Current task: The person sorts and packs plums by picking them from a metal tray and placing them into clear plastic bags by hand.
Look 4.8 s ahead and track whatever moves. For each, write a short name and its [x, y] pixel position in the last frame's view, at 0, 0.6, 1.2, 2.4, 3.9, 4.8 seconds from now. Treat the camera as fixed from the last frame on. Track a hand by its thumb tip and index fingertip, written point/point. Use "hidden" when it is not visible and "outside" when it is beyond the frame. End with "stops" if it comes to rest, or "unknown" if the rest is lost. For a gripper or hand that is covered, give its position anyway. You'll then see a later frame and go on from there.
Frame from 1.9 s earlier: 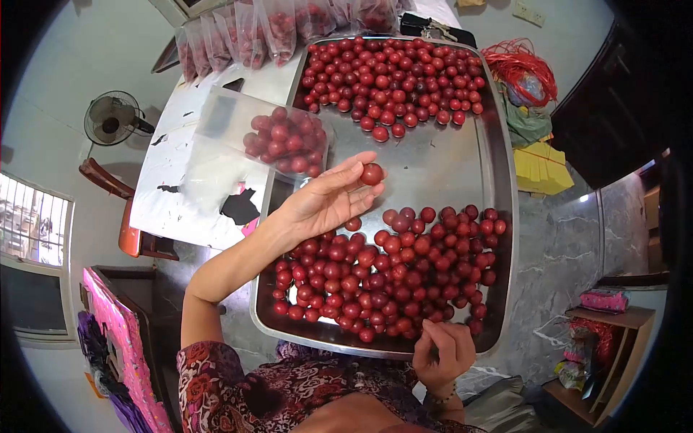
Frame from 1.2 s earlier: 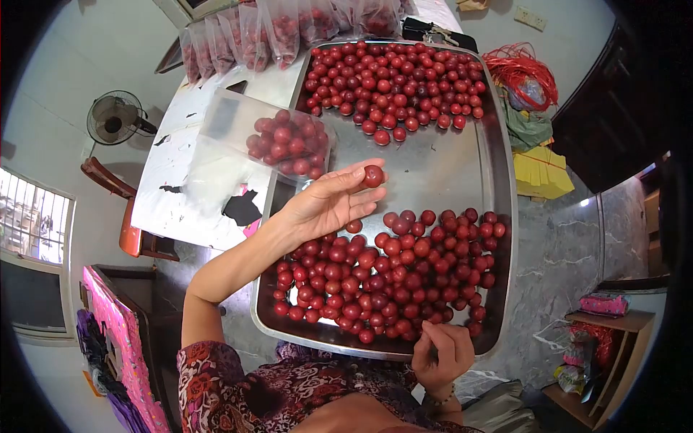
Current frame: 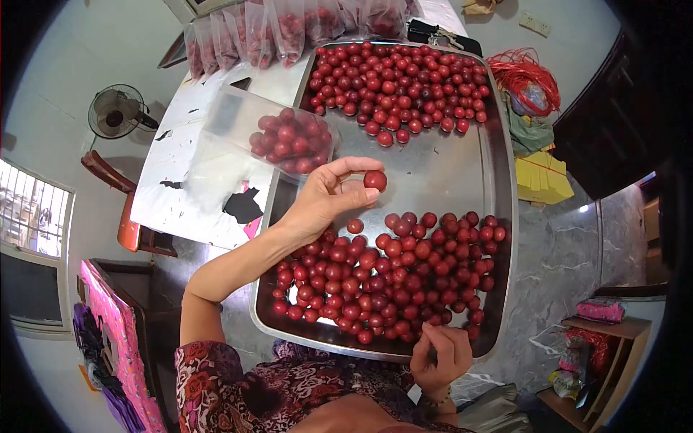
red plum: [375, 181] [370, 184] [367, 186] [189, 102] hidden hidden
clear plastic bag of plums: [278, 135] [278, 135] [278, 135] [278, 135] [298, 114] [313, 130]
left hand: [371, 196]/[377, 167] [375, 203]/[376, 176] [378, 204]/[373, 172] [188, 105]/[188, 87] [263, 84]/[259, 80] [266, 156]/[265, 144]
right hand: [427, 332]/[427, 324] [427, 332]/[427, 324] [428, 332]/[428, 324] [428, 331]/[429, 321] [427, 325]/[426, 316] [372, 100]/[313, 81]

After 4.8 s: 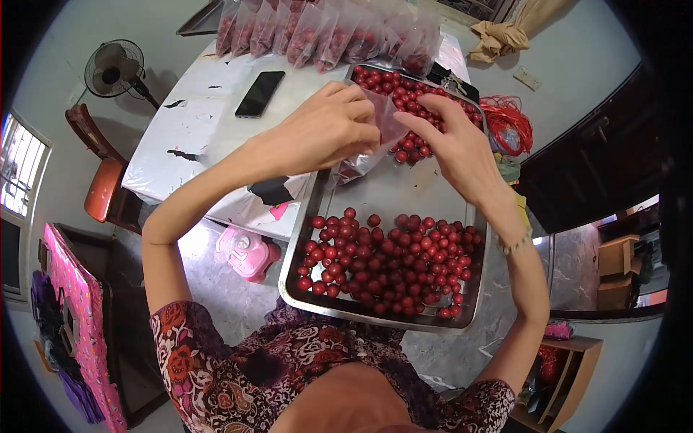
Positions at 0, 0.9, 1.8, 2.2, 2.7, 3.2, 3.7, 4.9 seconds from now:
clear plastic bag of plums: [374, 141] [375, 153] [370, 167] [371, 169] [365, 168] [372, 154] [379, 158] [381, 176]
left hand: [363, 154]/[367, 146] [344, 155]/[341, 144] [362, 144]/[360, 133] [365, 144]/[365, 135] [363, 147]/[362, 136] [365, 128]/[362, 119] [356, 144]/[356, 134] [351, 178]/[356, 171]
right hand: [440, 139]/[414, 116] [411, 164]/[420, 149] [386, 152]/[389, 136] [390, 146]/[394, 135] [378, 142]/[390, 138] [408, 157]/[409, 137] [412, 169]/[414, 154] [398, 165]/[391, 153]

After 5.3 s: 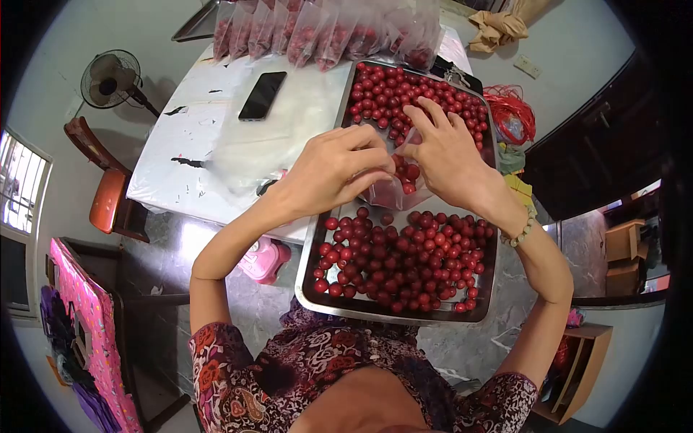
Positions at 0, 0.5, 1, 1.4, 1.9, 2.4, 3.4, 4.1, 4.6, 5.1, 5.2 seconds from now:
clear plastic bag of plums: [398, 173] [396, 174] [394, 170] [402, 162] [400, 165] [402, 148] [250, 33] [260, 36] [264, 33] [263, 36] [263, 38]
left hand: [381, 177]/[385, 169] [376, 175]/[381, 167] [378, 178]/[382, 170] [380, 160]/[387, 155] [383, 217]/[384, 121] [390, 199]/[381, 124] [264, 49]/[239, 29] [277, 57]/[241, 44] [282, 57]/[239, 36] [277, 57]/[242, 33] [275, 59]/[239, 37]
right hand: [423, 166]/[406, 151] [428, 158]/[413, 153] [413, 181]/[411, 162] [424, 209]/[429, 118] [396, 213]/[409, 138] [394, 199]/[408, 126] [471, 231]/[476, 209] [477, 251]/[481, 235] [471, 256]/[474, 241] [471, 260]/[473, 247] [470, 260]/[473, 248]

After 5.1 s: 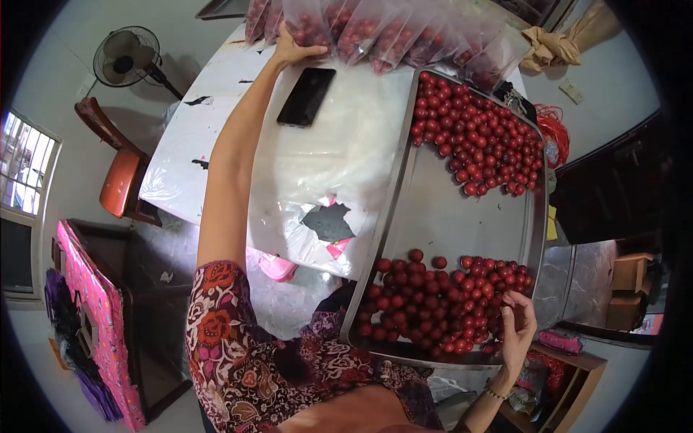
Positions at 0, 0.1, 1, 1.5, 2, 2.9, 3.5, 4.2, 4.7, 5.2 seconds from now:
black smartphone: [305, 96] [305, 96] [305, 96] [306, 103] [328, 109] [384, 107] [388, 117] stops
empty clear plastic bag: hidden hidden hidden hidden hidden hidden [312, 151] [404, 223] [397, 197] [423, 225]
left hand: [322, 51]/[281, 19] [319, 53]/[278, 23] [305, 159]/[312, 147] [308, 171]/[317, 159] [310, 184]/[319, 177] [313, 179]/[324, 168] [265, 157]/[274, 147] [323, 245]/[342, 252] [304, 208]/[334, 213] [430, 240]/[430, 220]
right hand: [506, 307]/[509, 294] [505, 308]/[509, 295] [408, 217]/[403, 198] [302, 141]/[286, 110] [310, 151]/[306, 123] [357, 133]/[366, 117] [383, 142]/[385, 133] [481, 187]/[456, 203] [454, 208]/[443, 209] [447, 247]/[444, 246]

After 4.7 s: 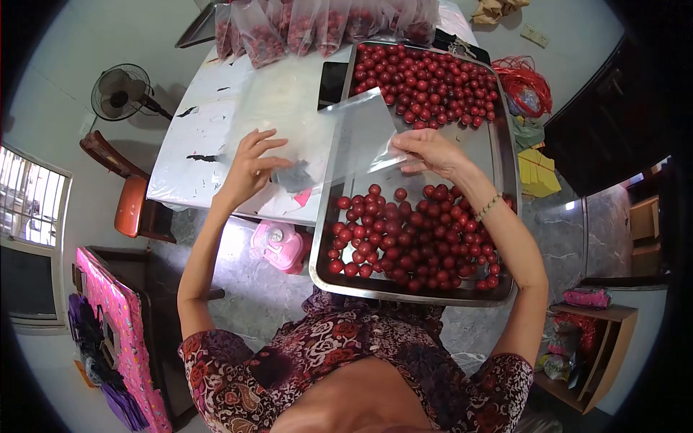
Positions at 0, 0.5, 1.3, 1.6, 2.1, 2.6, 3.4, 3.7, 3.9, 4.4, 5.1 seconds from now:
empty clear plastic bag: [341, 141] [353, 148] [348, 153] [359, 154] [373, 150] [372, 137] [412, 148] [410, 151] [413, 152] [416, 139] [393, 130]
left hand: [265, 166]/[289, 163] [358, 155]/[356, 140] [384, 150]/[359, 160] [389, 152]/[367, 160] [410, 163]/[400, 162] [450, 191]/[437, 185] [344, 107]/[362, 107] [353, 113]/[374, 117] [355, 114]/[376, 120] [335, 117]/[354, 105] [310, 153]/[350, 96]
right hand: [394, 138]/[390, 145] [386, 166]/[388, 170] [392, 169]/[399, 173] [411, 142]/[409, 137] [405, 163]/[387, 147] [417, 179]/[400, 145] [434, 145]/[406, 126] [453, 146]/[414, 124] [458, 142]/[418, 124] [467, 114]/[416, 108] [424, 95]/[366, 94]

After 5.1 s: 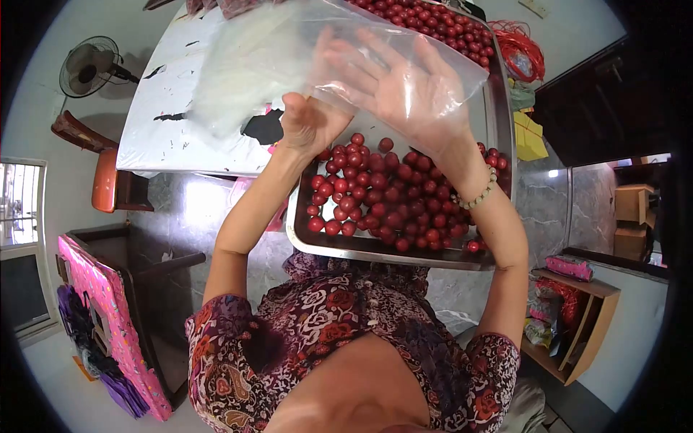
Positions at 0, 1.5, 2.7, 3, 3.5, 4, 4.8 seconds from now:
empty clear plastic bag: [384, 70] [327, 81] [347, 80] stops
dark red plum: hidden hidden [442, 134] [445, 127] [455, 126] [456, 126] [398, 114]
left hand: [283, 94]/[332, 33] [253, 63]/[319, 39] [283, 47]/[336, 46] [277, 50]/[336, 48] [287, 48]/[337, 51] [285, 49]/[336, 53] [277, 51]/[335, 52]
right hand: [422, 34]/[352, 31] [390, 70]/[333, 77] [443, 147]/[443, 125] [453, 138]/[441, 117] [471, 124]/[448, 125] [471, 125]/[449, 123] [404, 126]/[409, 108]

